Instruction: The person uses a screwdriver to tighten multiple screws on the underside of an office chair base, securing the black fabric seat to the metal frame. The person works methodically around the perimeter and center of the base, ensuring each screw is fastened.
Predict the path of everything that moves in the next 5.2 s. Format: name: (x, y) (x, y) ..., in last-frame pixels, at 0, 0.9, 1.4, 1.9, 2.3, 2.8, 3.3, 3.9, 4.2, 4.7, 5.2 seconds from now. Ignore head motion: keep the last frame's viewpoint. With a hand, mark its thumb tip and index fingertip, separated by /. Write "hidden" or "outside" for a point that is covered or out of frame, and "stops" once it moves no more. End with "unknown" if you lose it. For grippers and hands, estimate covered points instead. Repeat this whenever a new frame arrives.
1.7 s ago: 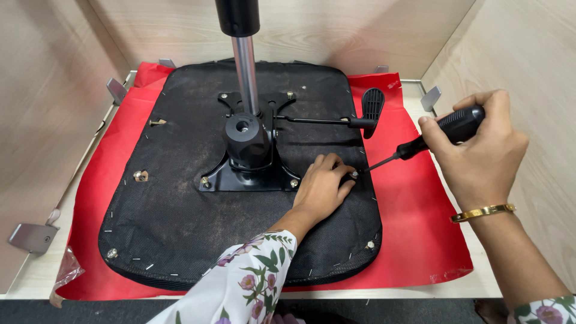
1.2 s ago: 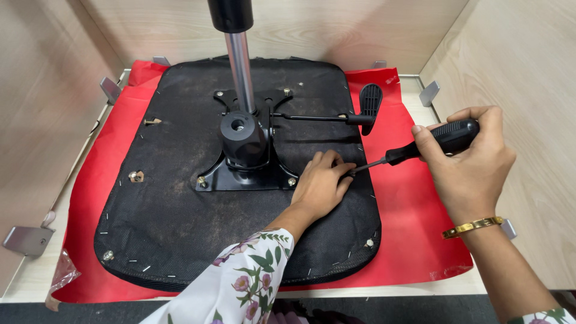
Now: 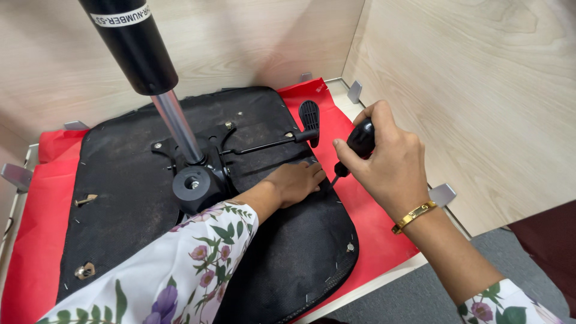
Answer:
black-handled screwdriver: (357, 145) (297, 253) (278, 265) (257, 276) (253, 270) (253, 271) (250, 274) (241, 283) (245, 272) stops
left hand: (320, 190)/(321, 176) (307, 197)/(317, 185) (292, 201)/(314, 181) (296, 202)/(316, 180) (297, 206)/(313, 181) (298, 203)/(316, 182) (297, 198)/(318, 176) (317, 186)/(320, 176) (309, 184)/(308, 177) (295, 200)/(294, 182) (292, 197)/(293, 182)
right hand: (337, 140)/(364, 125) (285, 270)/(281, 266) (264, 286)/(261, 273) (259, 287)/(249, 264) (250, 287)/(249, 260) (253, 287)/(250, 263) (243, 297)/(246, 266) (236, 304)/(234, 263) (288, 221)/(293, 220) (306, 180)/(314, 178) (315, 181)/(317, 178)

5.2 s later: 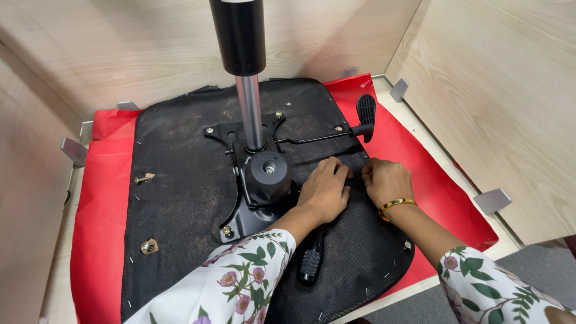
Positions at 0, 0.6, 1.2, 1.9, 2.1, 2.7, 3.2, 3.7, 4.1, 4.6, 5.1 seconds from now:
left hand: (347, 189)/(348, 175) (328, 206)/(335, 200) (264, 225)/(266, 215) (246, 220)/(245, 219) (243, 230)/(238, 220) (229, 235)/(216, 232) (228, 238)/(232, 226) (233, 235)/(233, 225) (229, 235)/(235, 226) (232, 237)/(230, 221) (235, 237)/(231, 222)
right hand: (367, 176)/(369, 173) (340, 195)/(345, 178) (308, 202)/(307, 196) (319, 209)/(316, 204) (313, 207)/(322, 204) (309, 211)/(324, 206) (311, 209)/(324, 205) (312, 210)/(325, 207) (315, 213)/(315, 205) (321, 216)/(320, 199) (315, 214)/(315, 202)

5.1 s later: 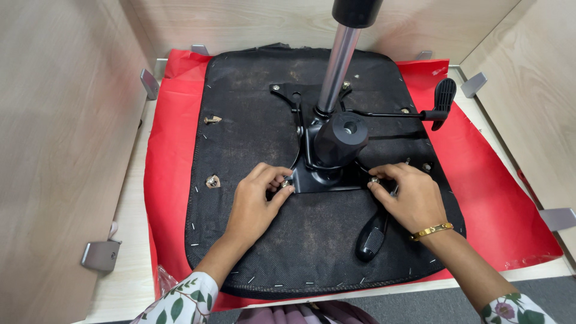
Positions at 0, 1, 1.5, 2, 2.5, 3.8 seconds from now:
black-handled screwdriver: (374, 229) (374, 229) (374, 229) (374, 229) (393, 209) (283, 90)
left hand: (292, 189)/(290, 174) (278, 87)/(276, 80) (269, 82)/(273, 77) (272, 84)/(272, 78) (278, 89)/(274, 83) (313, 93)/(314, 79)
right hand: (371, 186)/(372, 174) (371, 186)/(369, 172) (371, 190)/(370, 176) (365, 194)/(370, 175) (375, 264)/(372, 221) (285, 118)/(309, 69)

